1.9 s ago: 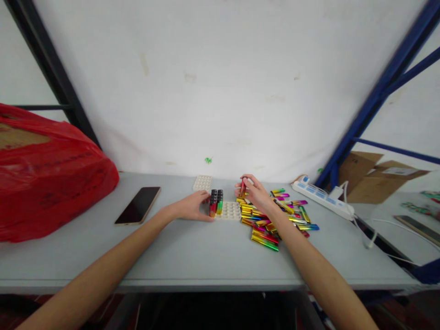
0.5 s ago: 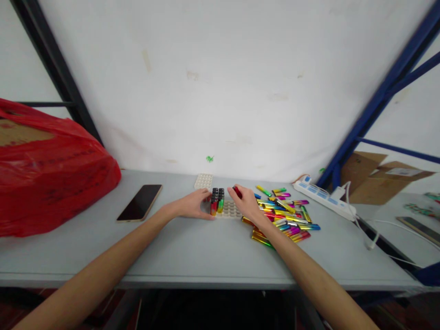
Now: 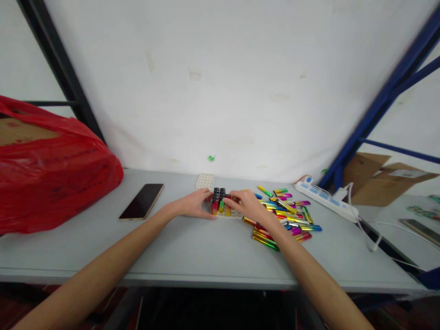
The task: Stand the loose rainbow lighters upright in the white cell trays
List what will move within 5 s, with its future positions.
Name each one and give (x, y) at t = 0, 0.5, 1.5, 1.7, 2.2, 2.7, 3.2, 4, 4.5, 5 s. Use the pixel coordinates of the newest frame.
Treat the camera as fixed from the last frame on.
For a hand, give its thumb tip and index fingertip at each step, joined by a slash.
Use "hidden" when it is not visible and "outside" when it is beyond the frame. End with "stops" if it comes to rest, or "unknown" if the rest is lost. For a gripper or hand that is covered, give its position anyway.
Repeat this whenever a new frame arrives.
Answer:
purple and gold lighter: (285, 196) (285, 196) (282, 191) (282, 190) (268, 177) (264, 183) (258, 182) (229, 195) stops
green and gold lighter: (265, 191) (265, 191) (265, 191) (265, 191) (265, 191) (265, 191) (265, 191) (265, 191) (265, 190) (259, 181)
right hand: (223, 200)/(231, 207) (221, 207)/(224, 210) (275, 191)/(286, 189) (276, 190)/(282, 180) (266, 173)/(265, 172) (261, 173)/(264, 187) (257, 172)/(249, 183) (226, 200)/(225, 194) (266, 192)/(266, 191) (256, 178)/(258, 182)

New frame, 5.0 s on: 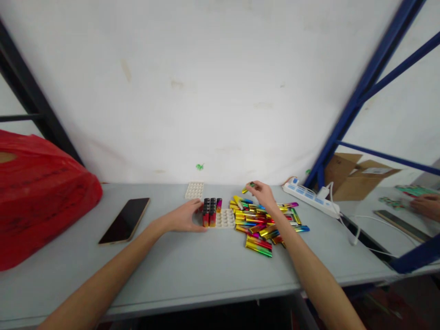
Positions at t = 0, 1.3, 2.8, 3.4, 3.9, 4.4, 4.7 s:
green and gold lighter: (249, 187) (229, 199) (218, 209) stops
blue and gold lighter: (243, 200) hidden (247, 191) (239, 190) (234, 199) (223, 204) (222, 210)
right hand: (245, 185)/(248, 188) (223, 198)/(228, 206) (249, 193)/(249, 191) (234, 187)/(233, 191) (226, 196)/(232, 206) (218, 204)/(227, 210) (218, 213)/(223, 215)

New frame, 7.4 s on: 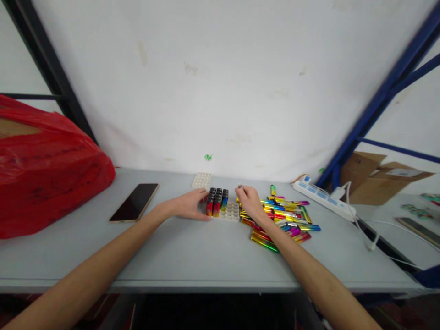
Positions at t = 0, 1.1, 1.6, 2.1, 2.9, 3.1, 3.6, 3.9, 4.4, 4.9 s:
silver and gold lighter: (240, 192) (224, 205) (224, 207) (224, 207) (224, 207) (224, 207) (224, 207) hidden hidden hidden
green and gold lighter: (273, 190) (273, 190) (273, 190) (263, 188) (244, 188) (244, 191) (231, 199) (225, 210) stops
right hand: (235, 187)/(242, 197) (218, 208)/(228, 210) (247, 188)/(250, 192) (268, 190)/(264, 190) (235, 183)/(242, 196) (234, 187)/(241, 198) (226, 197)/(236, 204) (222, 207)/(236, 213) (224, 211)/(235, 213) (252, 188)/(247, 190)

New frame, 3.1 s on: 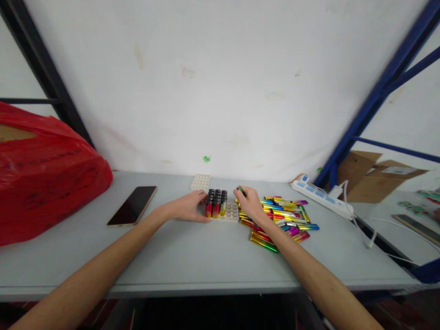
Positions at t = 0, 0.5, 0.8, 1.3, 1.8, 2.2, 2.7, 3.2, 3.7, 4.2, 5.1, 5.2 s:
green and gold lighter: (242, 192) (229, 201) (223, 211) (219, 211) stops
silver and gold lighter: hidden hidden hidden hidden hidden hidden (261, 202) (247, 188) (241, 187) (242, 189) (239, 192) (240, 193)
right hand: (232, 188)/(240, 199) (225, 198)/(235, 205) (221, 208)/(235, 214) (223, 212)/(234, 214) (251, 189)/(246, 191) (251, 190)/(246, 193) (256, 212)/(255, 209) (245, 184)/(247, 188) (234, 184)/(239, 193) (234, 186)/(242, 197) (228, 189)/(240, 200) (229, 190)/(241, 201)

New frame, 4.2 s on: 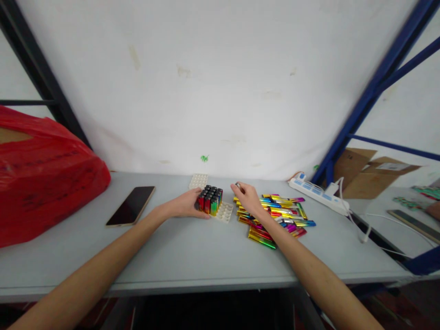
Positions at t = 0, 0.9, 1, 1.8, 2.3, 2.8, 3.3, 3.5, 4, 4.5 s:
silver and gold lighter: (239, 188) (236, 191) (237, 192) (228, 199) (225, 198) stops
green and gold lighter: (244, 195) (244, 195) (244, 195) (244, 195) (244, 195) (244, 195) (243, 192) (244, 183) (245, 182) (247, 185)
right hand: (231, 185)/(240, 196) (226, 188)/(238, 198) (227, 189)/(239, 200) (223, 193)/(234, 202) (223, 197)/(229, 202) (242, 186)/(241, 188) (244, 193)/(241, 192) (242, 186)/(241, 184) (244, 174)/(241, 181) (237, 180)/(245, 192)

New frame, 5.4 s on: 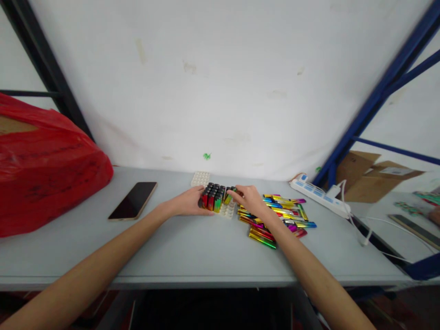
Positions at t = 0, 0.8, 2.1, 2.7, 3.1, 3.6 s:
silver and gold lighter: hidden (270, 197) (251, 175) (243, 187) (242, 191) (240, 189)
right hand: (225, 192)/(234, 201) (276, 193)/(267, 189) (253, 175)/(254, 172) (236, 180)/(238, 185) (239, 180)/(243, 193) (237, 178)/(233, 190)

